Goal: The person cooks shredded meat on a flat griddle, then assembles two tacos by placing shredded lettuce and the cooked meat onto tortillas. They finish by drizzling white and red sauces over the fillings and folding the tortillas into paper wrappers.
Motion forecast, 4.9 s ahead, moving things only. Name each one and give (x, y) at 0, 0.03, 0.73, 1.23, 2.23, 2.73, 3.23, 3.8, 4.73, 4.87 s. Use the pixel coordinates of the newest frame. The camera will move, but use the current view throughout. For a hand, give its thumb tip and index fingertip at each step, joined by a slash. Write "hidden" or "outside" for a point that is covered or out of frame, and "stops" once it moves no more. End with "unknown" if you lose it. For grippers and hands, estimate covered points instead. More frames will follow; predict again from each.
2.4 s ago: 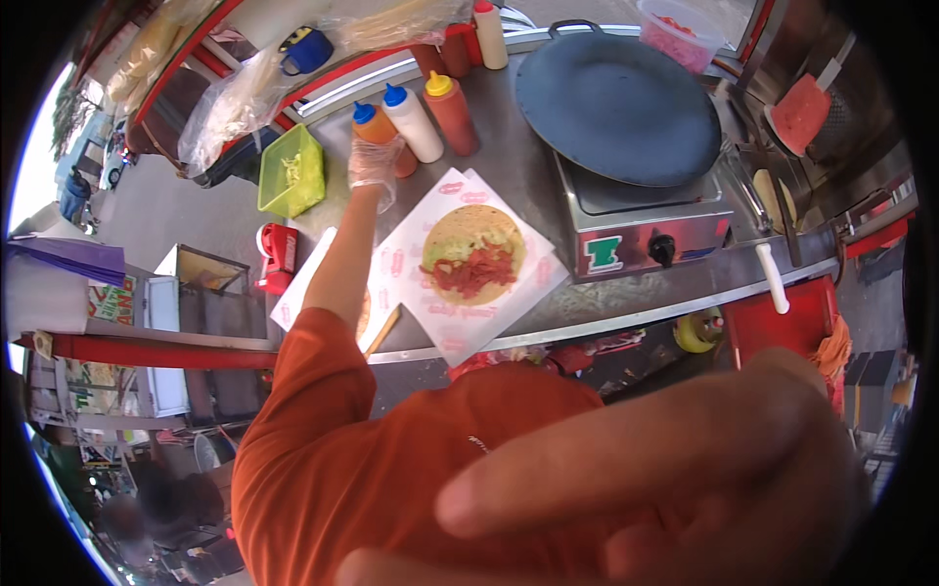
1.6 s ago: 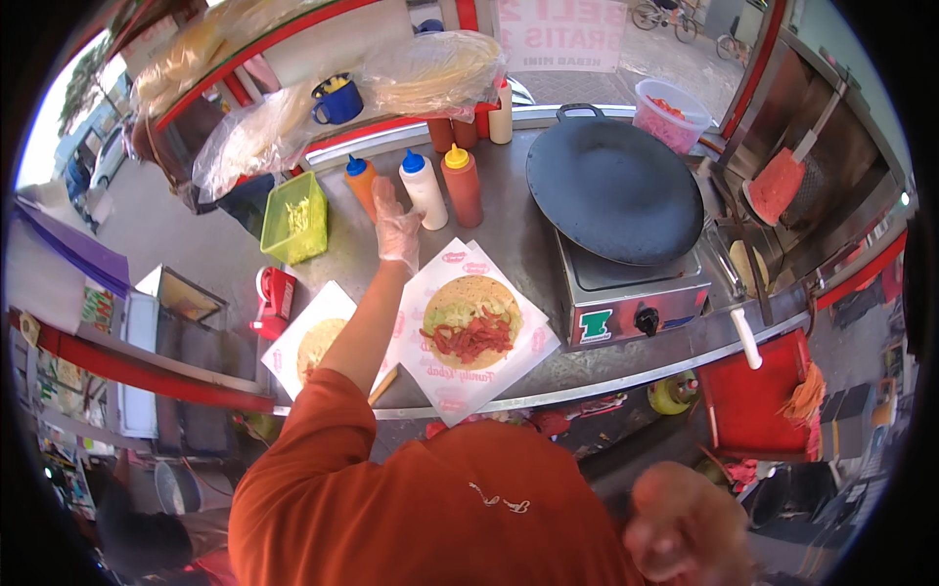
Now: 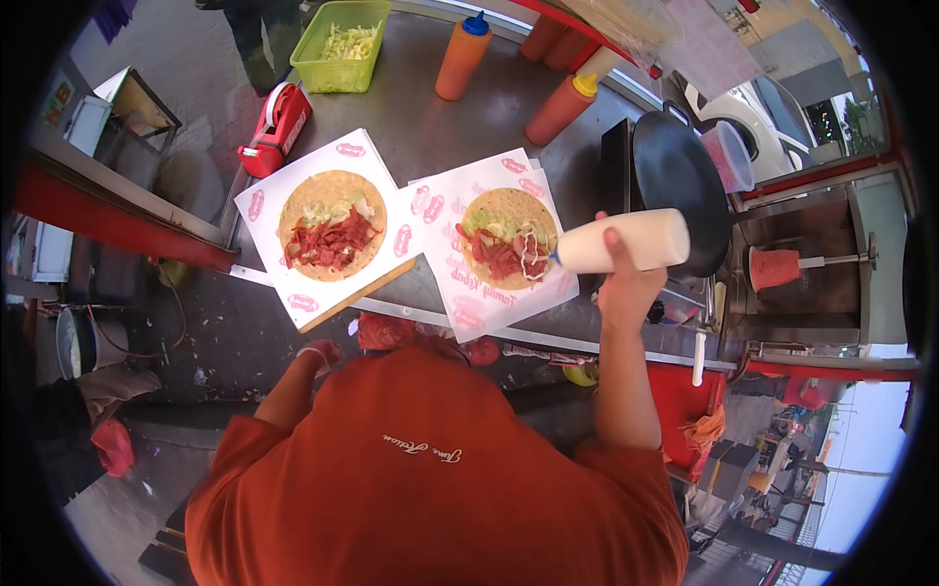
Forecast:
white squeeze bottle with blue cap: (622, 243) (613, 245) (552, 215) (579, 186) (446, 136) (403, 130) (353, 141) (403, 152) (550, 188) (592, 212)
left hand: (342, 350)/(340, 350) (342, 354)/(340, 353) (318, 344)/(315, 350) (324, 351)/(322, 356) (304, 368)/(298, 367) (294, 364)/(294, 369) (290, 377)/(291, 381) (302, 365)/(319, 354) (410, 346)/(430, 344) (451, 313)/(466, 328)
right hand: (629, 224)/(654, 211) (626, 221)/(652, 207) (551, 192)/(570, 180) (570, 189)/(591, 170) (407, 137)/(434, 111) (357, 144)/(380, 115) (316, 168)/(340, 134) (333, 162)/(359, 131) (523, 183)/(541, 170) (569, 203)/(586, 192)

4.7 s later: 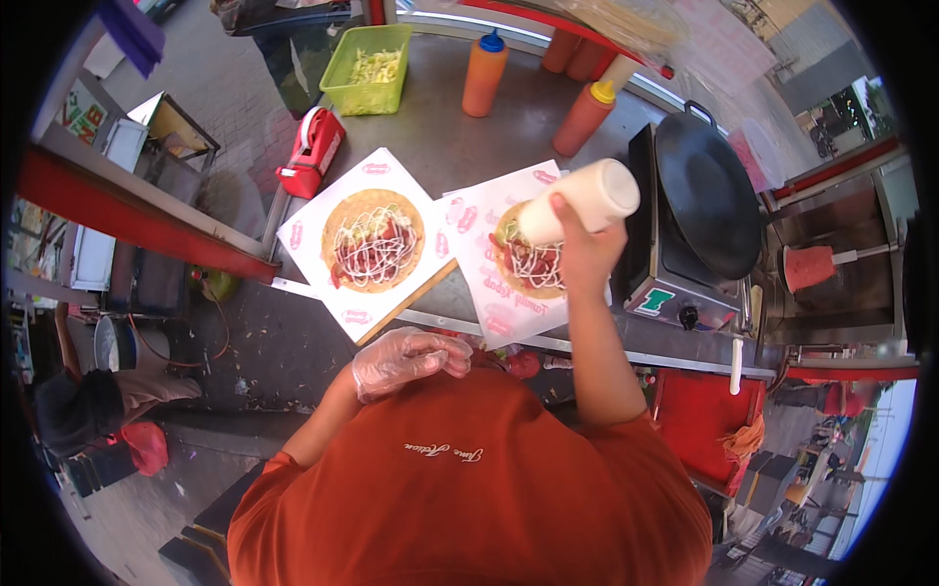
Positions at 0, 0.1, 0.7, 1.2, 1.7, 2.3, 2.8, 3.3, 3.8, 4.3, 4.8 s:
white squeeze bottle with blue cap: (578, 202) (621, 224) (479, 258) (454, 100) (464, 105) stops
red squeeze bottle with yellow cap: (582, 120) (582, 120) (582, 120) (543, 142) (629, 258) (606, 234) (429, 180) (319, 287) (528, 109) (516, 109) (516, 109)
left hand: (444, 358)/(465, 357) (484, 327)/(500, 342) (520, 207)/(522, 194) (530, 169)/(524, 106) (533, 393)/(560, 356) (448, 384)/(462, 357) (396, 378)/(414, 345) (339, 235)/(379, 220) (317, 250)/(312, 245) (344, 256)/(346, 247) (350, 258)/(348, 253)
right hand: (550, 199)/(567, 185) (596, 216)/(613, 204) (532, 281)/(539, 242) (529, 151)/(568, 121) (607, 246)/(624, 223) (598, 217)/(617, 206) (422, 171)/(447, 144) (348, 336)/(365, 247) (504, 123)/(542, 101) (396, 168)/(410, 156) (381, 177)/(393, 162)

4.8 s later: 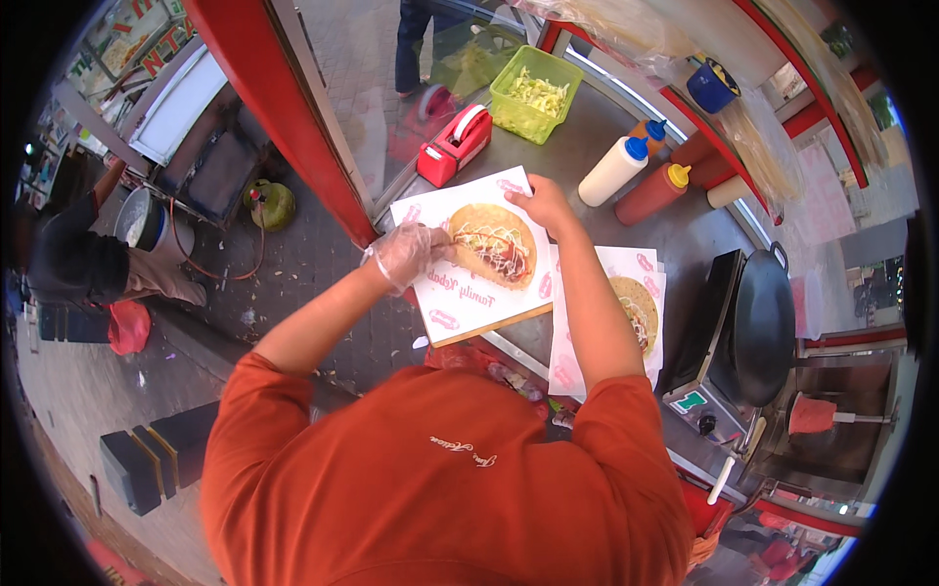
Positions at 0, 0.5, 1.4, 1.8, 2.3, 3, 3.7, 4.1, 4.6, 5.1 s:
tortilla with meat and lettuce: (491, 245) (477, 258) (474, 288) (482, 285) (491, 276) (499, 264) hidden hidden hidden hidden
white wrapping paper with pink print: (477, 259) (467, 241) (453, 261) (462, 266) (483, 227) (493, 227) (493, 223) (496, 221) (459, 255) (474, 266)
left hand: (450, 257)/(448, 251) (456, 278)/(472, 260) (461, 303)/(478, 275) (463, 300)/(480, 274) (477, 293)/(500, 265) (457, 282)/(480, 262) (491, 229)/(482, 228) (481, 245)/(480, 225) (416, 269)/(415, 257) (448, 275)/(447, 261)
right hand: (503, 196)/(515, 186) (497, 245)/(505, 229) (500, 252)/(516, 237) (492, 242)/(508, 228) (500, 255)/(509, 237) (491, 301)/(484, 297) (507, 259)/(504, 242) (504, 250)/(506, 236) (494, 283)/(482, 266) (487, 290)/(488, 263)

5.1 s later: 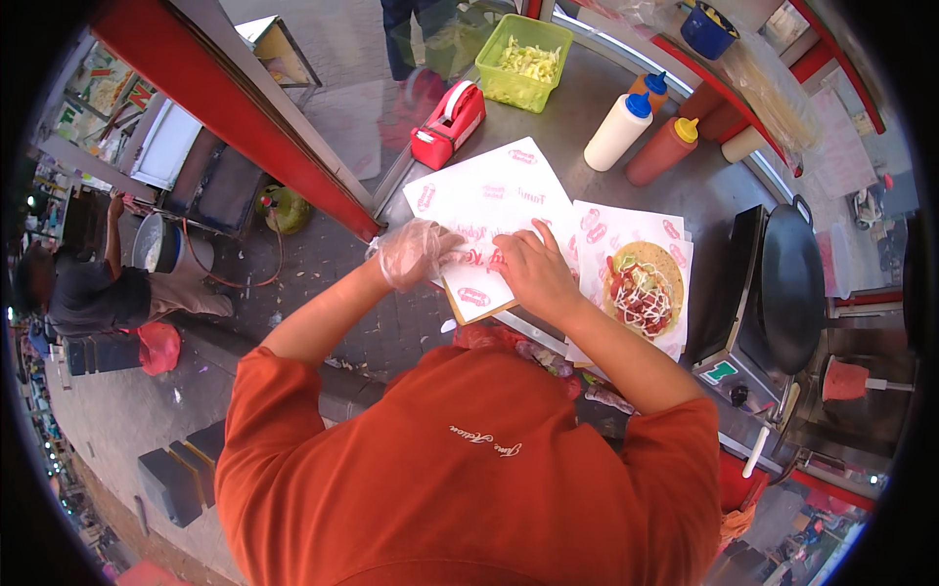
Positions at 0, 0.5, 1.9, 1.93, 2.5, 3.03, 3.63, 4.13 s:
white wrapping paper with pink print: (483, 246) (486, 209) (491, 225) (491, 225) (483, 245) (487, 207) (482, 235) (512, 192)
left hand: (458, 259)/(456, 245) (475, 220)/(456, 213) (501, 255)/(487, 242) (497, 253)/(485, 241) (434, 264)/(458, 244) (474, 224)/(474, 206) (471, 243)/(473, 219) (492, 237)/(480, 209)
right hand: (499, 270)/(496, 242) (507, 198)/(513, 181) (493, 183)/(498, 181) (493, 182)/(497, 180) (518, 263)/(509, 251) (495, 188)/(493, 177) (447, 164)/(451, 170) (516, 200)/(502, 211)

